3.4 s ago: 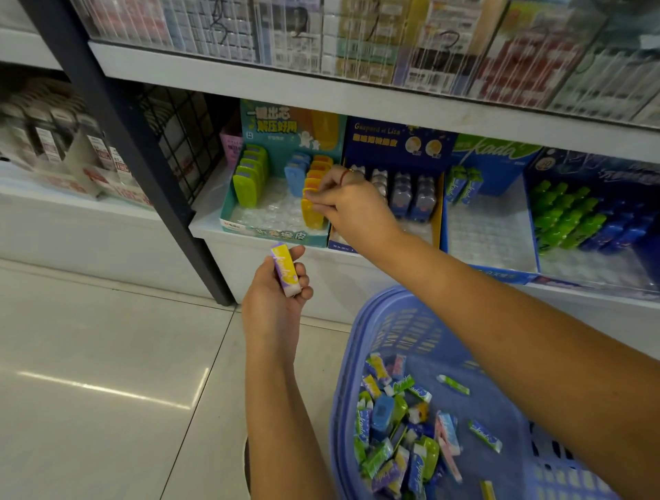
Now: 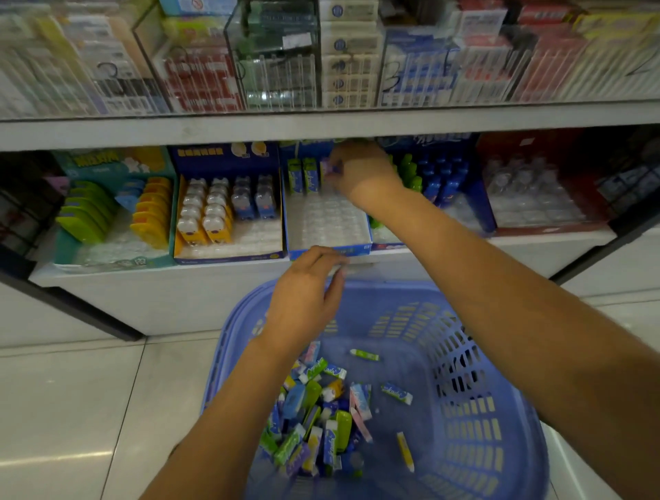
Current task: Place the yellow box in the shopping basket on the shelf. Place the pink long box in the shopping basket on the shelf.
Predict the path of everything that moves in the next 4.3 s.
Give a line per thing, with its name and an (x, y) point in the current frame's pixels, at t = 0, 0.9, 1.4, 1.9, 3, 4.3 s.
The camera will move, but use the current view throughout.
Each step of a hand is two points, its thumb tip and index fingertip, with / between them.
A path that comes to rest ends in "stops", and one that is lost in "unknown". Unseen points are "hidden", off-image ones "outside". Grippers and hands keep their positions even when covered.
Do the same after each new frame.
pink and blue long box: (360, 400) (359, 384) (359, 376) (364, 207) (343, 174) hidden
pink and blue long box: hidden hidden (325, 365) (324, 239) (322, 233) (347, 176)
left hand: (343, 267)/(347, 257) (347, 384)/(341, 397) (333, 373)/(334, 373) (322, 245)/(329, 262) (317, 235)/(314, 246) (331, 266)/(322, 228)
right hand: (330, 170)/(333, 178) (355, 386)/(363, 391) (356, 381)/(372, 380) (368, 205)/(377, 199) (340, 163)/(341, 150) (343, 170)/(343, 163)

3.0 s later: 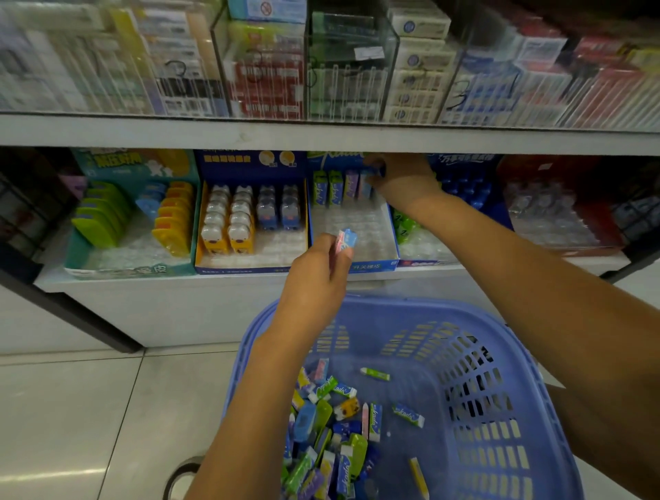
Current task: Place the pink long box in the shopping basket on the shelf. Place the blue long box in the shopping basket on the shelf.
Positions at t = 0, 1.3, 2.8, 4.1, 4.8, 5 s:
pink and blue long box: (345, 242) (365, 186) stops
blue and green long box: (408, 414) (408, 414) (406, 411) (326, 191) (319, 189) (319, 189)
left hand: (350, 244)/(345, 255) (358, 276)/(348, 238) (350, 417)/(345, 424) (326, 247)/(338, 278) (322, 248)/(336, 275) (327, 253)/(342, 275)
right hand: (368, 172)/(367, 160) (367, 180)/(366, 172) (409, 410)/(406, 405) (330, 186)/(333, 174) (320, 180)/(321, 170) (322, 181)/(325, 170)

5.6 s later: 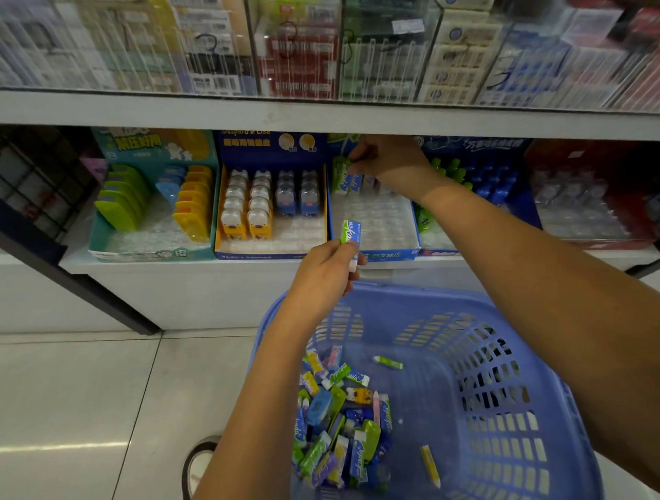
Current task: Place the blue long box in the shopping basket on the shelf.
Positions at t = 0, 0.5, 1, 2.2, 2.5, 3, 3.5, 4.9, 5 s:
blue and green long box: (351, 236) (352, 232) (368, 176) (363, 180) stops
blue and green long box: (386, 412) (386, 412) (386, 412) (386, 412) (386, 412) (381, 400) (402, 366) (343, 194) (342, 193)
blue and green long box: hidden hidden hidden hidden hidden hidden (366, 352) (315, 225) (320, 226)
left hand: (349, 239)/(364, 261) (363, 239)/(359, 259) (375, 250)/(362, 224) (351, 421)/(346, 412) (354, 418)/(345, 416) (333, 378)/(336, 354) (370, 354)/(361, 366) (297, 214)/(329, 226) (302, 215)/(331, 228)
right hand: (350, 170)/(352, 162) (350, 177)/(349, 171) (379, 172)/(378, 162) (402, 404)/(407, 406) (378, 402)/(389, 414) (375, 402)/(387, 401) (398, 361)/(390, 354) (353, 195)/(348, 179) (352, 192)/(353, 171)

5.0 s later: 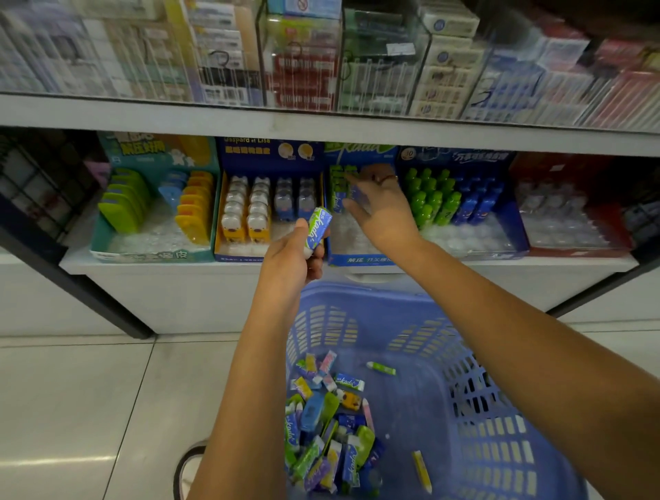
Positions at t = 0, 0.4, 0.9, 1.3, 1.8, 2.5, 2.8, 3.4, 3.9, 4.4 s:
blue and green long box: (317, 230) (358, 205) (353, 199) (358, 197) stops
blue and green long box: (350, 382) (350, 382) (350, 382) (350, 382) (350, 382) (368, 372) (383, 346) (377, 197) (342, 201) (341, 203)
blue and green long box: (350, 461) (350, 461) (350, 461) (350, 461) (350, 461) (350, 461) (356, 471) (352, 246) (283, 204) (330, 211)
left hand: (300, 219)/(328, 232) (342, 220)/(349, 217) (370, 263)/(360, 232) (374, 243)/(374, 262) (350, 401)/(349, 407) (357, 464)/(344, 451) (356, 448)/(353, 442) (331, 257)/(344, 258) (273, 223)/(281, 218) (314, 225)/(319, 219)
right hand: (348, 199)/(349, 179) (364, 202)/(373, 190) (359, 193)/(359, 184) (372, 216)/(375, 213) (374, 380)/(365, 366) (371, 385)/(368, 366) (384, 348)/(387, 349) (387, 191)/(389, 181) (342, 194)/(345, 184) (353, 188)/(348, 192)

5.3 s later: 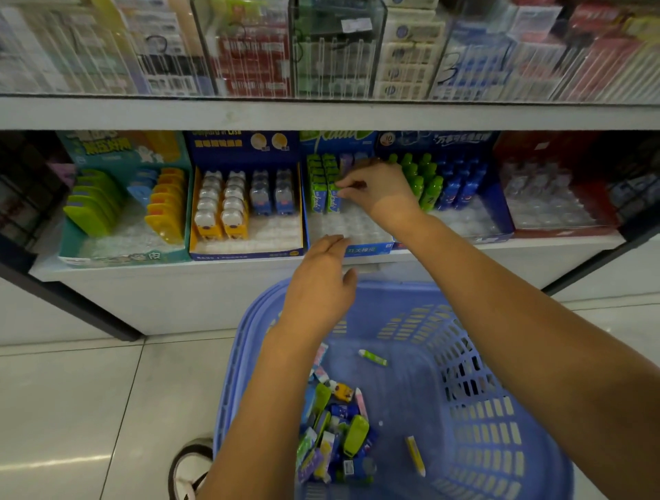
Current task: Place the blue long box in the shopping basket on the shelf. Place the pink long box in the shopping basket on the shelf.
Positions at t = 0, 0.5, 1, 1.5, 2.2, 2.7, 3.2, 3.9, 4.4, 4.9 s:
blue and green long box: (373, 357) (373, 357) (369, 360) (375, 342) (350, 198) (322, 205) stops
pink and blue long box: (321, 353) (321, 353) (321, 353) (323, 354) (337, 276) (304, 248) (326, 226) (366, 174) (363, 180) (367, 183)
left hand: (355, 261)/(347, 228) (335, 349)/(327, 352) (322, 386)/(316, 374) (312, 358)/(313, 347) (324, 257)/(323, 277) (286, 237)/(285, 246) (325, 218)/(323, 215) (362, 262)/(347, 223) (358, 263)/(347, 227) (335, 379)/(330, 370)
right hand: (338, 189)/(337, 181) (371, 331)/(374, 325) (378, 363)/(378, 368) (378, 342)/(376, 342) (349, 198)/(353, 185) (321, 204)/(324, 194) (326, 248)/(316, 210) (372, 171)/(371, 161) (367, 171)/(367, 166) (368, 379)/(366, 370)

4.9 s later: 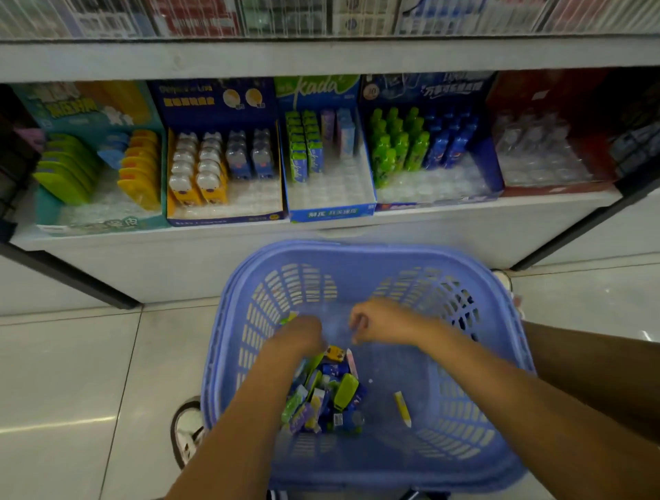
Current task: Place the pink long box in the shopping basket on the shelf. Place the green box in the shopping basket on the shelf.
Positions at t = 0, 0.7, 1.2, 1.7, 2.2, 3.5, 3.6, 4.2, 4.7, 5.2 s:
lime green plastic case: (345, 391) (345, 391) (366, 346) (251, 226) (39, 182) (43, 195) stops
lime green plastic case: (315, 361) (315, 355) (326, 308) (198, 243) (60, 269) (18, 231) (11, 218) (51, 212) stops
left hand: (322, 340)/(318, 332) (316, 360)/(304, 348) (332, 314)/(322, 321) (198, 219)/(214, 230) (31, 251)/(62, 242) (2, 229)/outside outside (49, 233)/(26, 212) (42, 235)/(26, 216) (280, 317)/(276, 319)
right hand: (352, 339)/(351, 331) (347, 394)/(346, 380) (363, 342)/(364, 329) (264, 220)/(268, 201) (50, 179)/(39, 154) (7, 186)/(12, 168) outside (30, 201)/(34, 191) (55, 221)/(29, 187) (328, 367)/(318, 355)

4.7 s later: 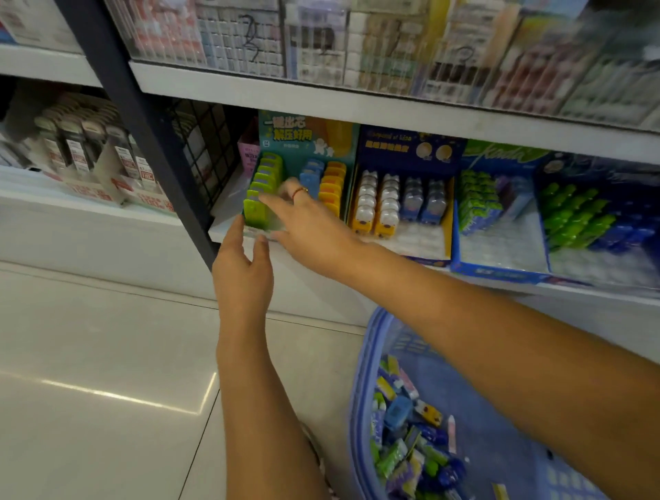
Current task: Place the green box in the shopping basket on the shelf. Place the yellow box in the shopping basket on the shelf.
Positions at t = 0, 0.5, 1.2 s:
left hand: (259, 233)/(246, 213) (415, 362)/(404, 362) (389, 396)/(382, 369)
right hand: (275, 224)/(262, 191) (441, 429)/(427, 411) (467, 419)/(479, 424)

